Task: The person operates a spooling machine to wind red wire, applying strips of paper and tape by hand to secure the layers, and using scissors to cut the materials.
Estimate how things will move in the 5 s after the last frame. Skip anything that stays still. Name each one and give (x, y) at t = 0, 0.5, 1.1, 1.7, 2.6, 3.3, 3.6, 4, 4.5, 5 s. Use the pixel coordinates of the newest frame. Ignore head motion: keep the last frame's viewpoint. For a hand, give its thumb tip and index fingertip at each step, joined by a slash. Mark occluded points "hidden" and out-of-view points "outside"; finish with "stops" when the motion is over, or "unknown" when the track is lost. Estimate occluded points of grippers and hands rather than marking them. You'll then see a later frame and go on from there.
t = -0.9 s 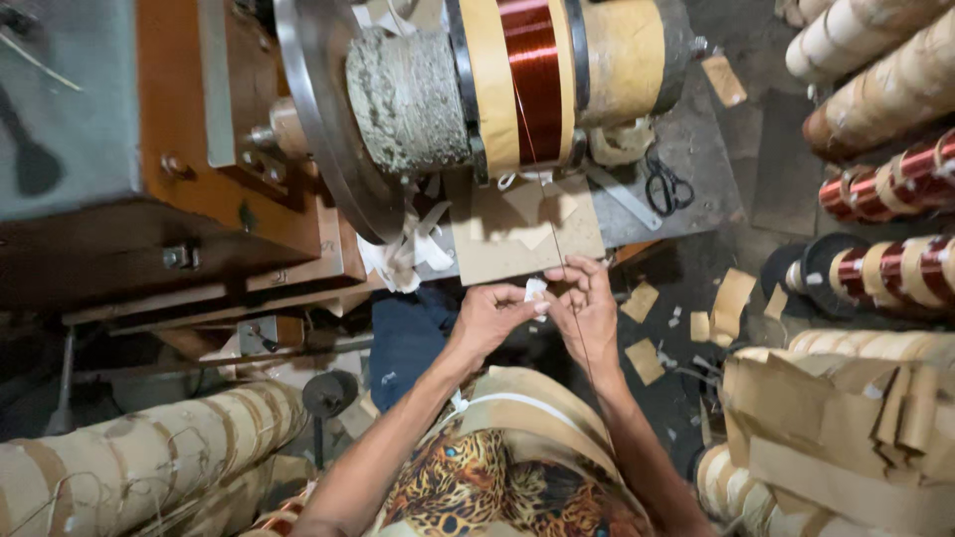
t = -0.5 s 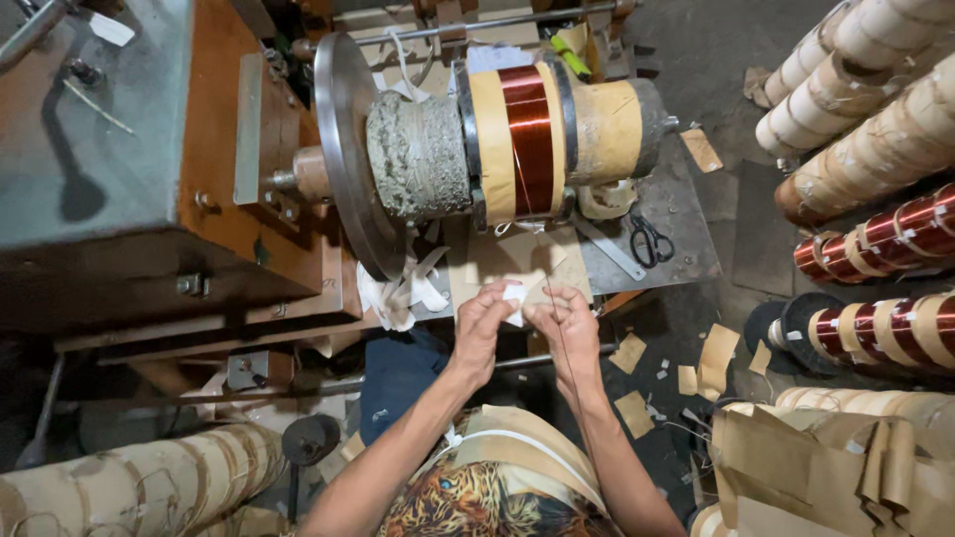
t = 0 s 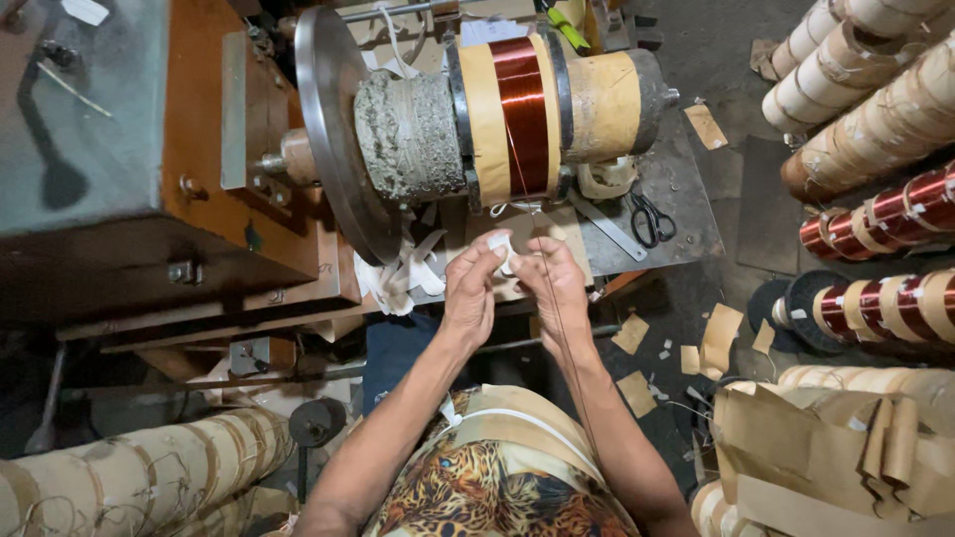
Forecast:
small white tape strip: (501, 251) (501, 249) (530, 159) (525, 123) (512, 103) (535, 172) (544, 199) stops
spool wound with red wire: (519, 118) (519, 118) (520, 96) (527, 118) (522, 115) (537, 115) (543, 115) (516, 103) (520, 108) (522, 109)
large metal flywheel disc: (343, 137) (343, 137) (343, 137) (351, 137) (350, 137) (360, 122) (364, 116) (331, 114) stops
thin copper wire strand: (546, 272) (542, 267) (554, 215) (555, 294) (535, 302) (540, 277) (544, 279) (528, 288) stops
left hand: (502, 254)/(509, 245) (498, 244)/(504, 240) (506, 166)/(496, 166) (500, 126)/(441, 59) (491, 108)/(445, 57) unknown
right hand: (514, 265)/(527, 245) (521, 259)/(532, 238) (543, 198)/(549, 192) (576, 341)/(566, 320) (549, 356)/(543, 339) (548, 322)/(543, 306) (553, 344)/(548, 327) (542, 359)/(543, 340) (545, 355)/(545, 335) (541, 353)/(540, 332)

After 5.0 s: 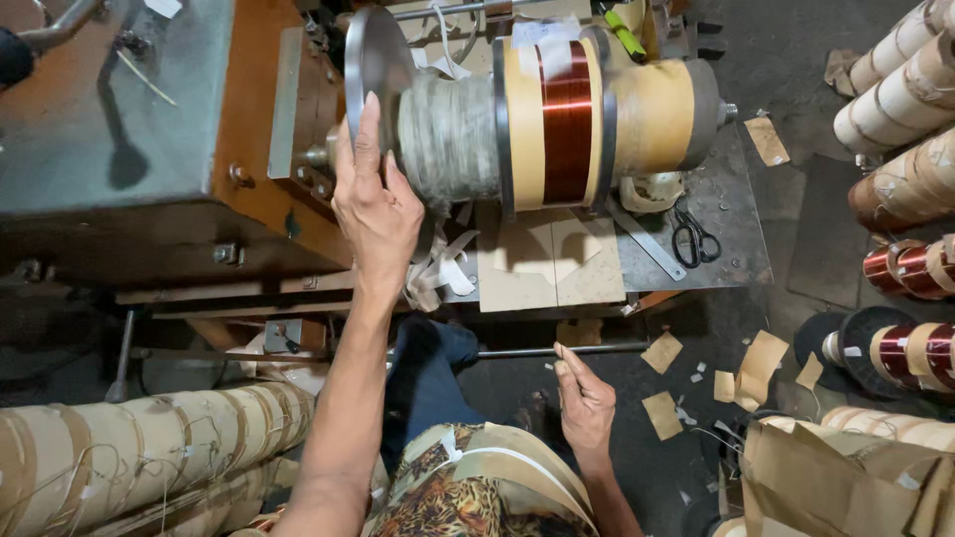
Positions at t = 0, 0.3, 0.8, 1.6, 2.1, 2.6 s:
large metal flywheel disc: (378, 119) (377, 120) (380, 119) (386, 100) (391, 102) (395, 111)
left hand: (383, 162)/(368, 98) (380, 154)/(364, 90) (383, 150)/(369, 80) (394, 154)/(383, 79) (397, 157)/(395, 89) (403, 154)/(388, 83)
right hand: (559, 367)/(561, 346) (560, 363)/(560, 342) (561, 361)/(561, 340) (582, 348)/(566, 332) (655, 208)/(666, 190) (666, 205)/(679, 187)

